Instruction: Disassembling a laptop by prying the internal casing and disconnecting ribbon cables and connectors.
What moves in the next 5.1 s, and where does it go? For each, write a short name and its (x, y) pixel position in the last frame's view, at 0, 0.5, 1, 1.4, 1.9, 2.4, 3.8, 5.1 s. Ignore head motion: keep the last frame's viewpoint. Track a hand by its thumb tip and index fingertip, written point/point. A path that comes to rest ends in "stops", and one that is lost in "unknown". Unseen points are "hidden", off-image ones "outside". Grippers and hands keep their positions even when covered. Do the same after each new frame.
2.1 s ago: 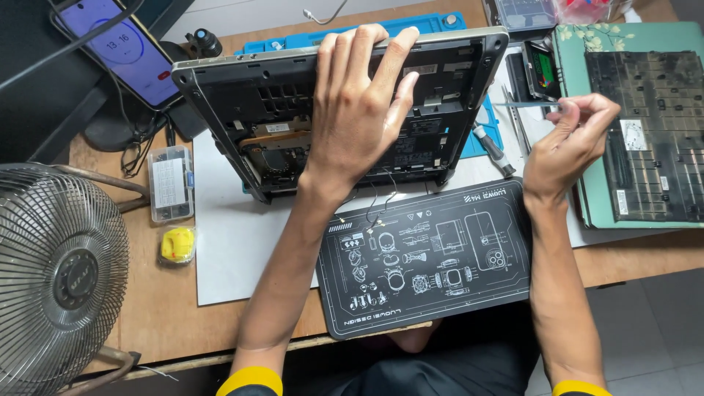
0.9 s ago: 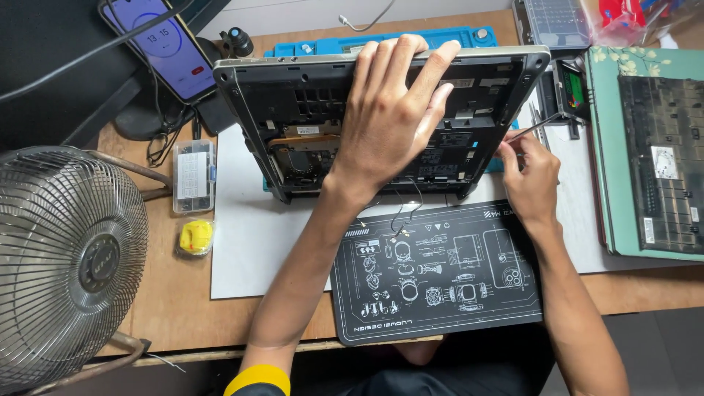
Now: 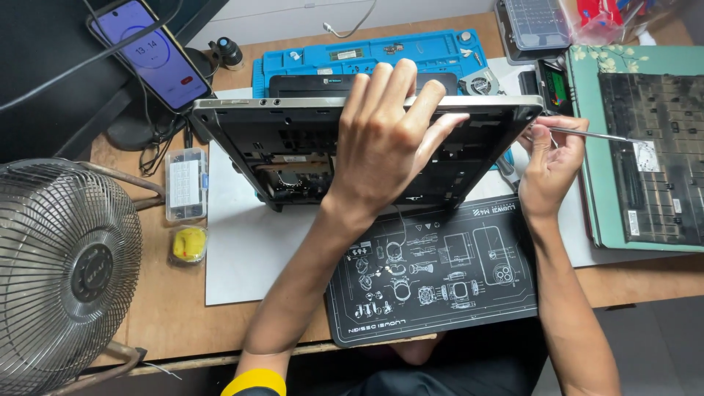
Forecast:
metal pry tool: (586, 134) (573, 135) (577, 142) (570, 143) (573, 147) (585, 143) (649, 187) (539, 235)
left hand: (467, 113)/(429, 102) (462, 99)/(424, 89) (424, 87)/(393, 74) (419, 86)/(396, 74) (417, 87)/(402, 83) (425, 100)/(407, 94) (483, 159)/(464, 112) (493, 161)/(469, 141)
right hand: (543, 122)/(545, 125) (532, 128)/(532, 128) (543, 135)/(538, 135) (548, 135)/(540, 134) (543, 133)/(535, 130) (553, 129)/(551, 129) (620, 168)/(654, 176) (531, 211)/(527, 217)

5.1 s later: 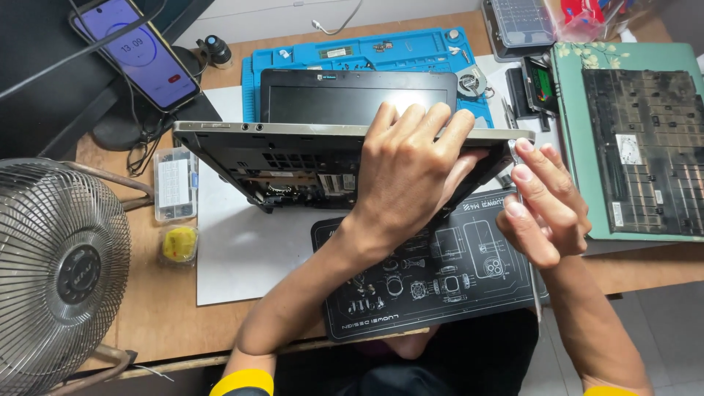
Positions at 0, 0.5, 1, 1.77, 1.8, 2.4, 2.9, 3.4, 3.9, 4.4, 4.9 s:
metal pry tool: (526, 225) (628, 172) (640, 175) (616, 221) (611, 228) (633, 175) (616, 161) (636, 173) (658, 204) (657, 215) (576, 262)
left hand: (480, 154)/(456, 134) (480, 151)/(456, 131) (480, 151)/(457, 132) (490, 149)/(460, 132) (490, 148)/(460, 132) (487, 146)/(462, 130) (485, 136)/(458, 126) (468, 141)/(477, 128) (508, 159)/(480, 126) (526, 177)/(475, 143) (525, 179)/(475, 149)
right hand: (517, 202)/(514, 208) (628, 152)/(627, 162) (593, 145)/(608, 154) (554, 169)/(558, 168) (549, 172)/(551, 171) (588, 139)/(581, 159) (603, 137)/(575, 170) (616, 152)/(613, 161) (604, 171)/(622, 177) (599, 172)/(626, 188) (548, 208)/(568, 213)

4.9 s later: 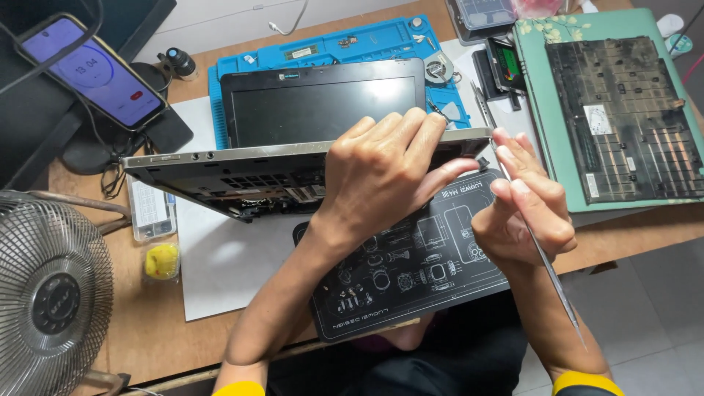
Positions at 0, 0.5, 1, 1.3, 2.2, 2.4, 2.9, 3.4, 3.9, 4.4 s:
metal pry tool: (536, 240) (539, 239) (591, 143) (592, 132) (568, 212) (546, 216) (546, 198) (546, 199) (547, 196) (531, 224)
left hand: (481, 162)/(430, 137) (481, 161)/(431, 130) (483, 166)/(430, 135) (471, 171)/(429, 139) (413, 126)/(393, 139) stops
right hand: (504, 189)/(523, 191) (500, 184)/(510, 181) (540, 124)/(541, 139) (542, 126)/(560, 131) (473, 164)/(484, 169) (462, 169)/(478, 165) (471, 155)/(482, 161) (479, 154)/(481, 162) (485, 150)/(485, 165) (467, 163)/(470, 167)

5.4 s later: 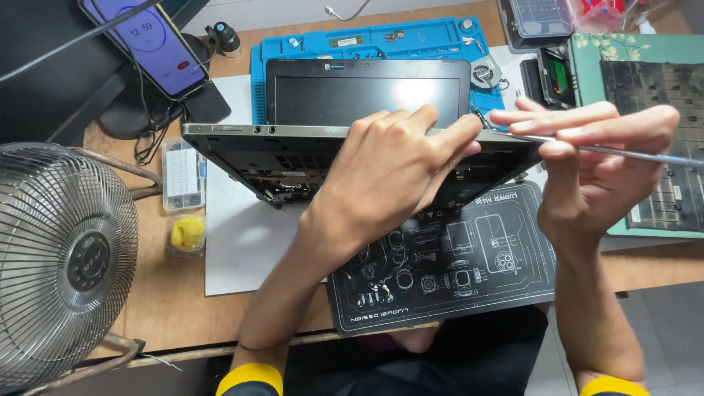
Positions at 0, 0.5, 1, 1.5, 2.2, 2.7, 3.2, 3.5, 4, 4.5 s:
laptop with exposed internals: (365, 143) (367, 149) (373, 147) (373, 148) (372, 152) (382, 147) (381, 149) (374, 153) (372, 149) (371, 146)
metal pry tool: (605, 151) (647, 196) (653, 246) (658, 207) (617, 299) (673, 228) (687, 180) (671, 240) (606, 285) (638, 221)
left hand: (477, 150)/(461, 134) (527, 171)/(480, 157) (525, 160)/(505, 153) (552, 165)/(515, 165) (552, 164)/(515, 168) (552, 151)/(511, 160) (552, 155)/(512, 164) (548, 158)/(512, 166) (548, 155)/(515, 161) (545, 153)/(510, 153)
right hand: (553, 136)/(554, 132) (647, 187)/(661, 184) (601, 220)/(589, 208) (609, 181)/(589, 193) (569, 218)/(579, 221) (609, 188)/(606, 200) (610, 167)/(615, 165) (578, 209)/(573, 191) (552, 196)/(561, 196) (584, 176)/(566, 190)

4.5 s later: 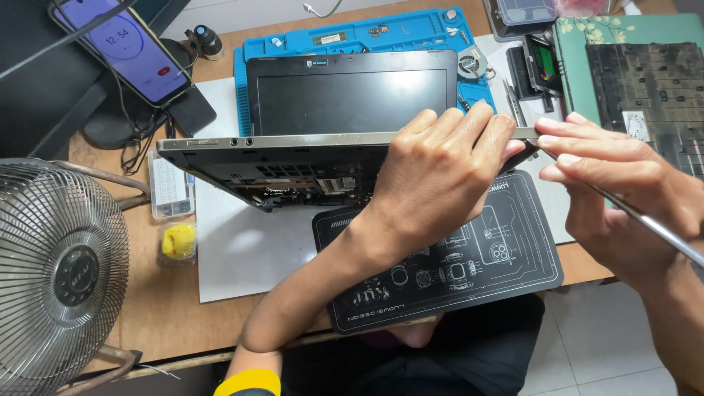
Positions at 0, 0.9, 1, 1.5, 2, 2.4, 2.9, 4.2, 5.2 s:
metal pry tool: (621, 205) (629, 228) (645, 173) (683, 118) (605, 242) (562, 229) (651, 122) (668, 62) (575, 26)
left hand: (525, 141)/(490, 142) (518, 133)/(500, 115) (514, 132)/(495, 119) (499, 146)/(508, 136) (499, 151)/(511, 130) (496, 146)/(506, 123) (497, 141)/(510, 124) (489, 82)/(498, 72) (505, 120)/(512, 92)
right hand: (567, 161)/(550, 176) (559, 160)/(527, 170) (549, 141)/(560, 149) (564, 139)/(585, 128) (540, 158)/(537, 162) (520, 155)/(523, 151) (544, 116)/(565, 117) (646, 46)/(647, 54) (469, 44)/(472, 48)

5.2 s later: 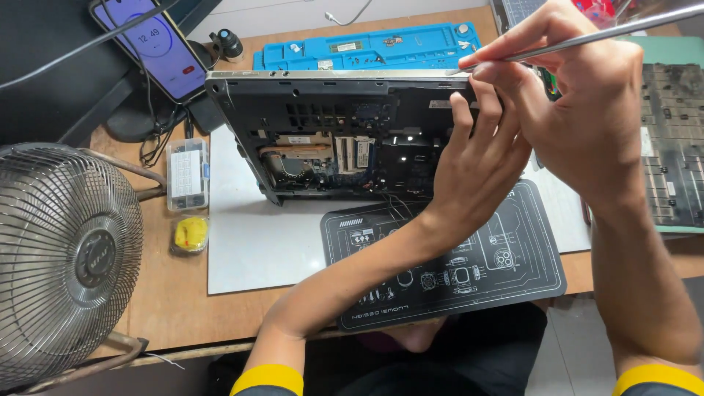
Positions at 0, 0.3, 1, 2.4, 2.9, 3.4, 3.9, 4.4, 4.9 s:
metal pry tool: (583, 40) (550, 55) (501, 54) (572, 58) (545, 22) (544, 23) (549, 25) (548, 22) (544, 39)
left hand: (514, 127)/(521, 100) (510, 130)/(525, 95) (490, 106)/(490, 93) (505, 78)/(498, 76) (494, 81)/(500, 77) (397, 104)/(378, 71) (382, 110)/(357, 78) stops
right hand: (484, 53)/(487, 56) (443, 77)/(461, 71) (439, 76)/(437, 69) outside/(571, 41) (512, 57)/(553, 58) (505, 61)/(552, 60) (497, 61)/(558, 60) (493, 54)/(551, 50) (554, 58)/(534, 91)

